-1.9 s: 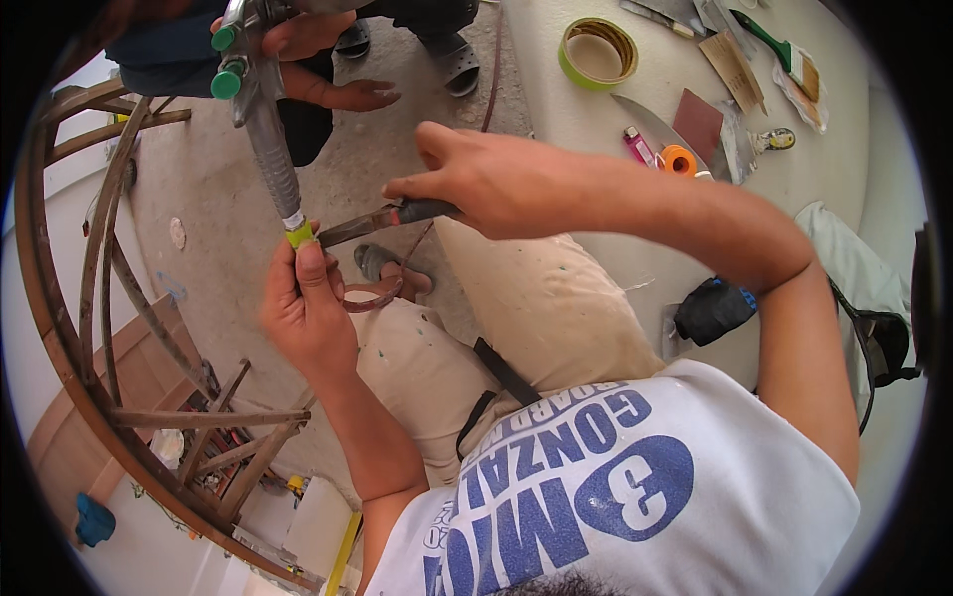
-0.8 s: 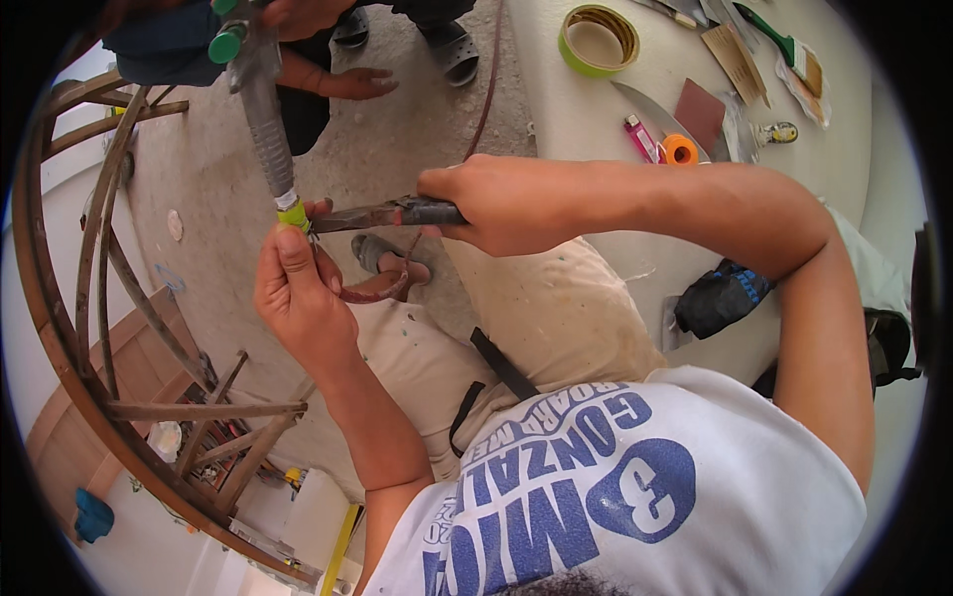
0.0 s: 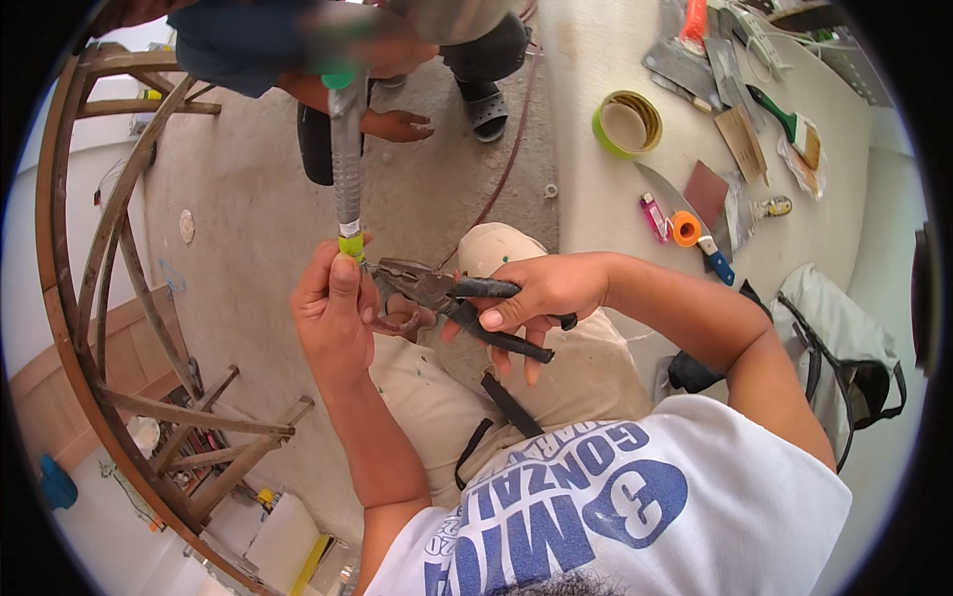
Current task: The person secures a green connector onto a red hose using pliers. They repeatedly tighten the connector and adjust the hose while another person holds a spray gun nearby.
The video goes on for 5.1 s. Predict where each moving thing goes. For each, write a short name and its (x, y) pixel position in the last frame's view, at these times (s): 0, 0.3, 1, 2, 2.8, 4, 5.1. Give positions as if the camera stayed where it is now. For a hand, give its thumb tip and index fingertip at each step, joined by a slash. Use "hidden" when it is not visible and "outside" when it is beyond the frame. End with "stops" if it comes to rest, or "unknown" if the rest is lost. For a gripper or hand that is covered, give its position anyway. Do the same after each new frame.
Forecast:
black-handled pliers: (447, 295) (481, 279) (444, 186) (447, 178) (431, 177) (433, 320) (445, 278)
red hose with green connector: (359, 265) (374, 259) (391, 244) (389, 248) (390, 254) (380, 269) (365, 284)
left hand: (332, 259)/(359, 239) (356, 259)/(366, 244) (379, 242)/(394, 235) (375, 249)/(396, 242) (368, 252)/(385, 262) (369, 277)/(376, 257) (342, 281)/(364, 279)
right hand: (475, 322)/(457, 338) (496, 314)/(502, 319) (409, 251)/(416, 227) (405, 242)/(413, 202) (387, 251)/(403, 214) (448, 360)/(468, 359) (489, 300)/(449, 251)

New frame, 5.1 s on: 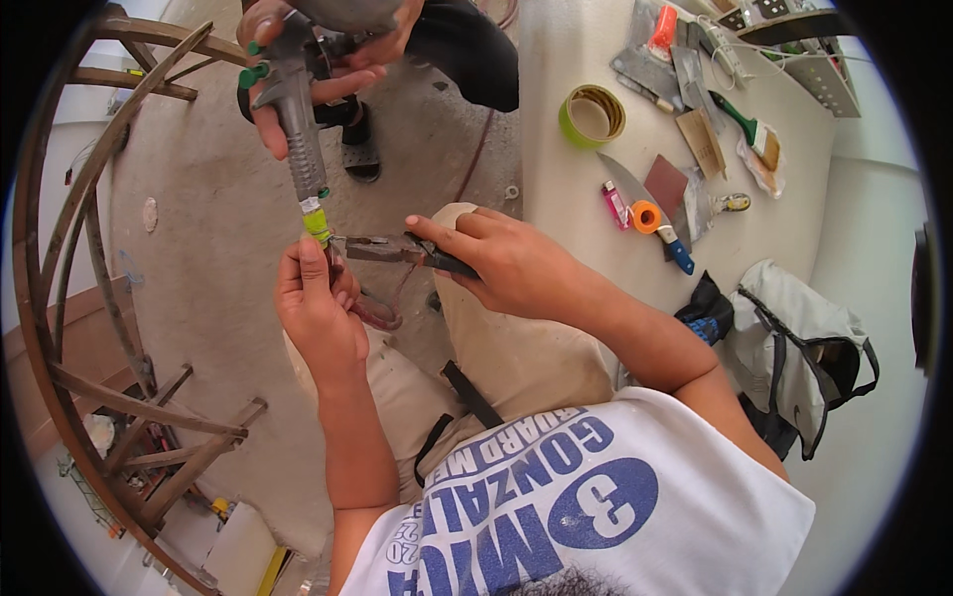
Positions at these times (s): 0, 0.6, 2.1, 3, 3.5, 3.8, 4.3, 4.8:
black-handled pliers: (408, 250) (389, 236) (479, 280) (315, 172) (310, 177) (313, 171) (311, 178) (327, 180)
red hose with green connector: (326, 250) (302, 250) (316, 259) (266, 256) (256, 262) (255, 260) (254, 258) (284, 288)
left hand: (303, 244)/(325, 246) (277, 249)/(302, 232) (287, 235)/(319, 215) (231, 229)/(265, 209) (221, 238)/(257, 221) (220, 232)/(257, 220) (226, 236)/(258, 232) (221, 166)/(268, 185)
right hand: (451, 276)/(414, 220) (444, 260)/(400, 206) (499, 321)/(467, 298) (409, 125)/(302, 167) (400, 132)/(295, 172) (396, 126)/(301, 167) (382, 124)/(284, 145) (407, 133)/(317, 152)

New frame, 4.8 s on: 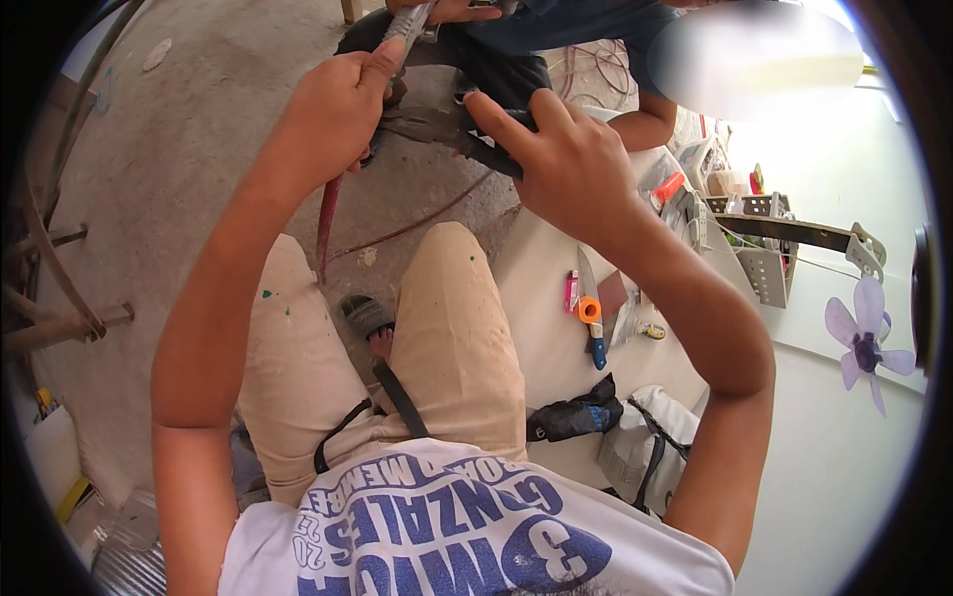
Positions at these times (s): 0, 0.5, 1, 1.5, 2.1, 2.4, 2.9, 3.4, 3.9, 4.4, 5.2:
black-handled pliers: (453, 130) (446, 159) (433, 189) (438, 198) (452, 159) (446, 139) (444, 143) (443, 173) (450, 176) (473, 156) (493, 91)
red hose with green connector: (335, 182) (329, 172) (342, 152) (356, 145) (345, 154) (345, 154) (351, 149) (359, 148) (363, 135) (365, 136) (375, 128)
left hand: (410, 44)/(391, 92) (388, 45)/(377, 100) (375, 66)/(381, 111) (372, 60)/(394, 103) (344, 113)/(352, 122) (341, 108)/(352, 118) (344, 100)/(380, 107) (353, 112)/(387, 119) (355, 97)/(396, 106) (362, 92)/(397, 101) (377, 79)/(410, 93)
right hand: (528, 147)/(478, 107) (486, 197)/(449, 147) (484, 223)/(413, 232) (464, 240)/(434, 193) (499, 193)/(458, 131) (511, 165)/(456, 116) (506, 155)/(502, 121) (502, 213)/(486, 187) (498, 205)/(446, 238) (530, 191)/(485, 131) (570, 80)/(522, 35)

